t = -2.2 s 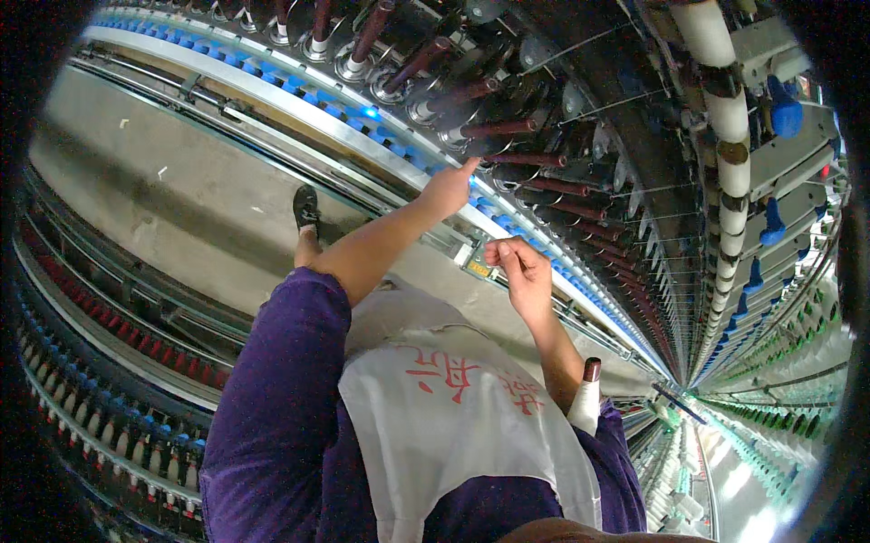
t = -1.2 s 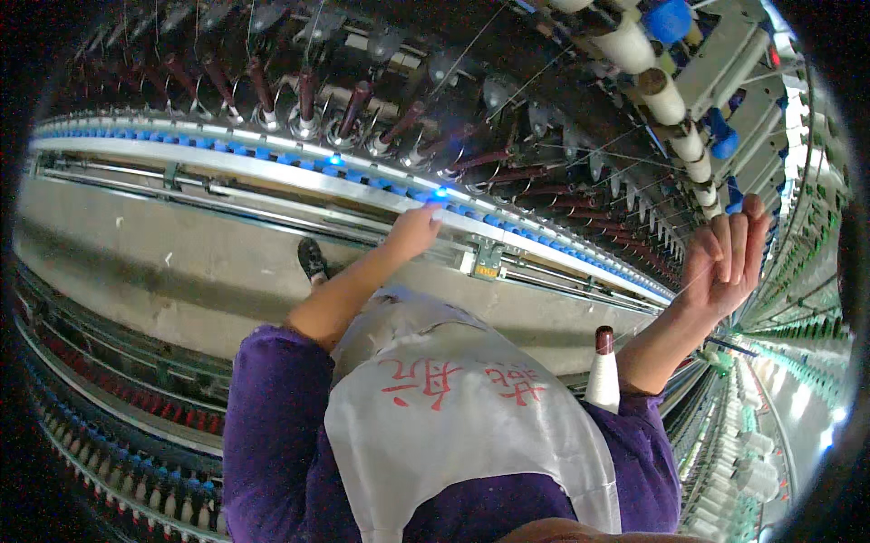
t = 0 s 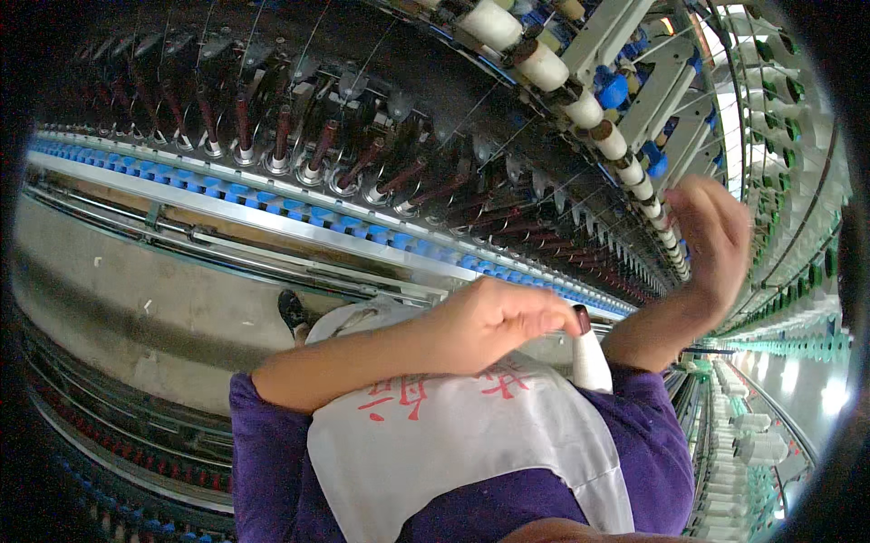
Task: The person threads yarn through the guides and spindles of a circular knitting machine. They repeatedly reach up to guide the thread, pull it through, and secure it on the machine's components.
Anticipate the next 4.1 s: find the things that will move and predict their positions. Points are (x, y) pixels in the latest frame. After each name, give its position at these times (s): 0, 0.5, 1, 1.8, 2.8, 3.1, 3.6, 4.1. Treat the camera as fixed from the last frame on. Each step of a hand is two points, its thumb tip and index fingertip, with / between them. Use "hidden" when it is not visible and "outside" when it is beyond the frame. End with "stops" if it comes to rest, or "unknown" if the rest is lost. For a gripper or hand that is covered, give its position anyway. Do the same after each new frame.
white yarn bobbin with maroon tube: (589, 353) (583, 354) (570, 360) (560, 351) (541, 385) (535, 390) (532, 387) (483, 384)
left hand: (562, 322)/(583, 325) (532, 311)/(542, 311) (525, 321)/(526, 316) (364, 218)/(364, 215) (321, 221)/(322, 211) (322, 231)/(313, 222) (316, 225)/(311, 216) (284, 272)/(287, 271)
right hand: (700, 187)/(673, 193) (627, 115)/(632, 115) (619, 114)/(623, 114) (452, 253)/(443, 252) (468, 253)/(454, 257) (453, 252)/(438, 255) (426, 278)/(417, 272) (359, 226)/(359, 204)

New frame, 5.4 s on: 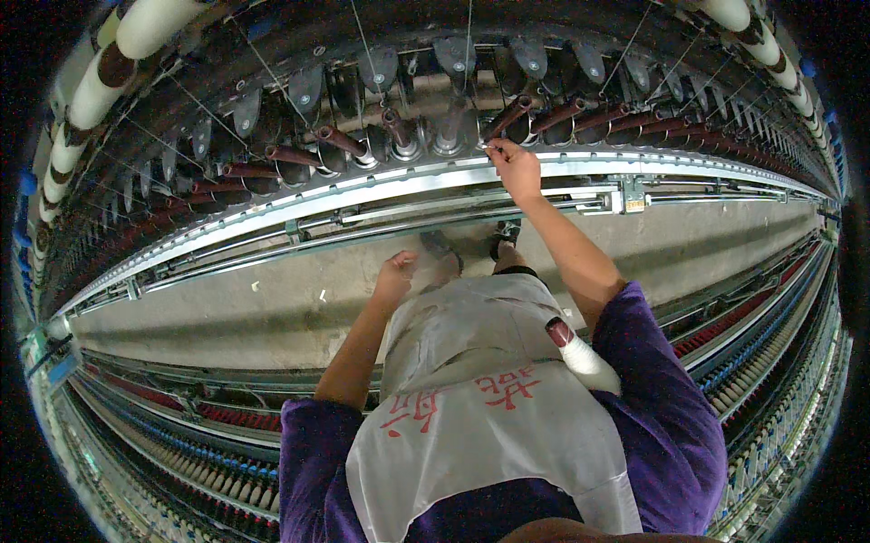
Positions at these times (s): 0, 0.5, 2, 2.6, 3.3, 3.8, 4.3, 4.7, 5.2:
white yarn bobbin with maroon tube: (582, 357) (581, 357) (596, 349) (641, 361) (663, 353) (671, 338) (678, 331) (697, 323) (714, 327)
thin white yarn strand: hidden hidden hidden (620, 259) (654, 253) (660, 232) (664, 229) (649, 228) (645, 240)
left hand: (417, 269)/(421, 260) (414, 262)/(419, 257) (416, 257)/(419, 252) (456, 184)/(457, 202) (465, 219)/(463, 225) (482, 178)/(479, 170) (473, 159)/(471, 154) (473, 132)/(479, 130) (451, 205)/(449, 196)
right hand: (489, 151)/(492, 148) (490, 154)/(500, 148) (482, 206)/(485, 202) (600, 185)/(591, 185) (636, 180)/(624, 185) (642, 162)/(629, 169) (640, 159)/(627, 164) (600, 173)/(581, 179) (624, 194)/(608, 202)

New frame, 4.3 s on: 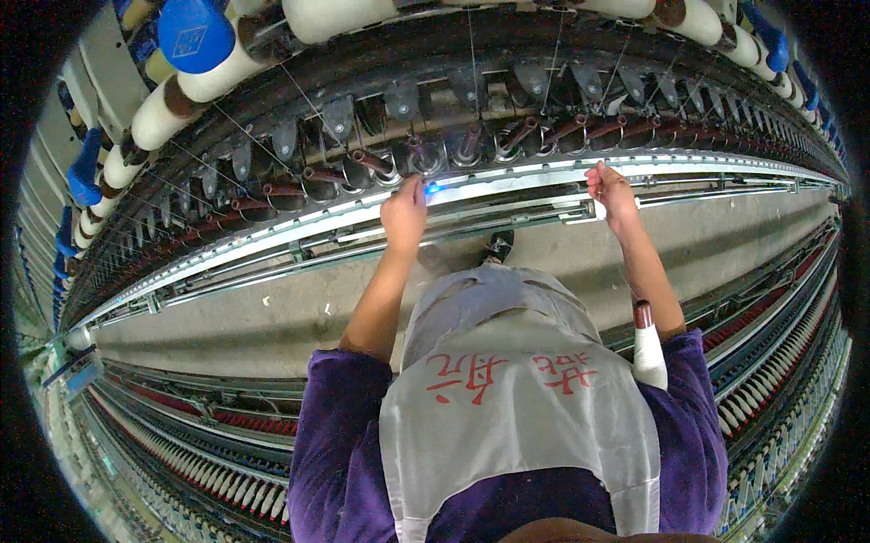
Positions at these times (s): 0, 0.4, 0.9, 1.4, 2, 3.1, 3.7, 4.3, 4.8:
white yarn bobbin with maroon tube: (648, 348) (647, 345) (655, 353) (659, 366) (650, 373) (638, 378) (655, 359) (643, 359) (642, 354)
thin white yarn strand: (627, 238) (587, 242) (567, 258) (584, 285) (553, 288) (524, 286) (635, 238) (619, 246) (619, 245)
left hand: (420, 185)/(418, 180) (395, 167)/(402, 164) (404, 229)/(404, 221) (436, 215)/(421, 186) (442, 198)/(418, 165) (443, 196)/(420, 168) (424, 237)/(427, 234) (426, 182)/(423, 173) (424, 190)/(422, 181)
right hand: (600, 164)/(587, 171) (525, 190)/(509, 198) (538, 212)/(525, 221) (562, 242)/(544, 246) (530, 251)/(514, 257) (498, 246)/(486, 256) (623, 154)/(605, 160) (599, 165)/(586, 171) (600, 166)/(589, 173)

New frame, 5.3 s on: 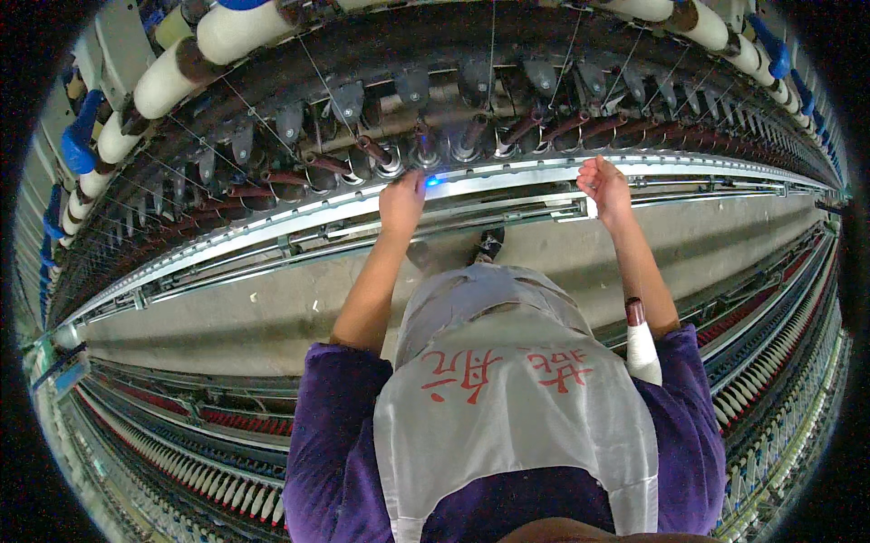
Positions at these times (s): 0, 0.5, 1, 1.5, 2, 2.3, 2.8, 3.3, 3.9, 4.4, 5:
white yarn bobbin with maroon tube: (640, 345) (629, 344) (658, 349) (657, 361) (635, 359) (627, 361) (615, 364) (605, 364) (608, 356) (624, 353) (592, 369)
thin white yarn strand: (617, 231) (539, 212) (601, 255) (601, 278) (532, 264) (516, 261) (492, 238) (461, 204) (481, 228) hidden hidden
left hand: (423, 181)/(419, 180) (439, 141)/(441, 134) (428, 218)/(424, 202) (440, 188)/(420, 158) (446, 185)/(419, 154) (448, 186)/(421, 154) (448, 184)/(422, 155) (452, 192)/(422, 157) (449, 187)/(422, 152) (447, 189)/(422, 158) (473, 265)/(486, 248)
right hand: (600, 156)/(587, 164) (491, 184)/(482, 198) (570, 203)/(545, 219) (564, 225)/(542, 241) (482, 227)/(475, 238) (461, 231)/(460, 238) (441, 219)/(443, 220) (430, 206)/(432, 203) (436, 219)/(439, 217) (476, 206)/(474, 208) (403, 206)/(407, 191)

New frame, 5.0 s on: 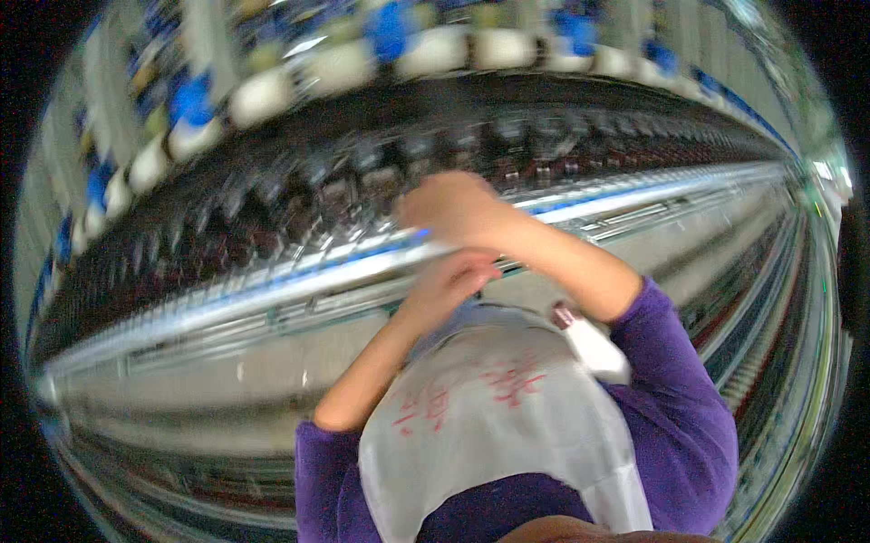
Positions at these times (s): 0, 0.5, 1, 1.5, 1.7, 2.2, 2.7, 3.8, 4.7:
white yarn bobbin with maroon tube: (591, 345) (595, 388) (559, 350) (547, 365) (553, 362) (590, 361) (489, 354) (155, 425) (100, 401)
thin white yarn strand: hidden hidden hidden hidden hidden hidden (396, 395) (149, 467) (86, 409)
left hand: (471, 282)/(479, 268) (435, 351)/(456, 349) (468, 360)/(503, 322) (462, 388)/(496, 372) (478, 396)/(503, 381) (537, 349)/(540, 338) (352, 456)/(349, 444) (157, 486)/(158, 484) (88, 420)/(88, 418)
right hand: (412, 233)/(412, 223) (513, 144)/(505, 140) (454, 10)/outside (439, 6)/outside (445, 12)/(446, 0) (391, 264)/(395, 257) (338, 407)/(337, 398) (156, 473)/(157, 470) (57, 335)/(56, 319)

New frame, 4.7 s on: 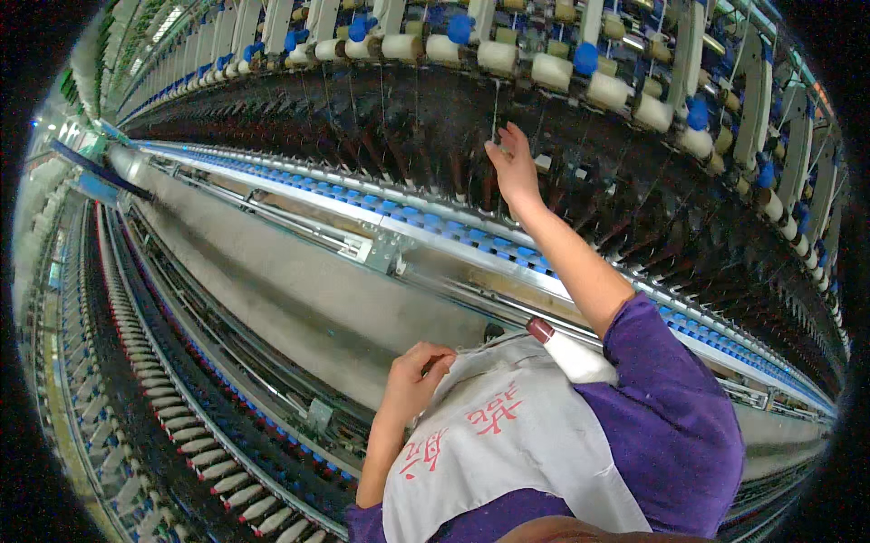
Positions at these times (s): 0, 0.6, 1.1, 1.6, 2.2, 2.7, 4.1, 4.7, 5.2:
white yarn bobbin with maroon tube: (572, 354) (525, 385) (534, 447) (535, 447) (533, 402) (562, 433) (564, 389) (571, 354) (569, 355)
thin white yarn strand: (489, 341) (455, 288) (459, 310) (473, 281) (523, 280) (598, 339) (533, 272) (535, 266) (521, 277)
left hand: (451, 360)/(452, 353) (412, 261)/(417, 261) (428, 275)/(435, 275) (450, 250)/(455, 251) (485, 224)/(485, 225) (486, 230)/(490, 219) (474, 180)/(479, 184) (455, 250)/(457, 238) (483, 239)/(484, 212)
right hand: (489, 144)/(507, 127) (499, 209)/(495, 213) (521, 378)/(527, 384) (514, 351)/(527, 356) (492, 273)/(503, 253) (610, 269)/(597, 269) (502, 230)/(495, 234) (528, 230)/(518, 236) (512, 237)/(504, 243)

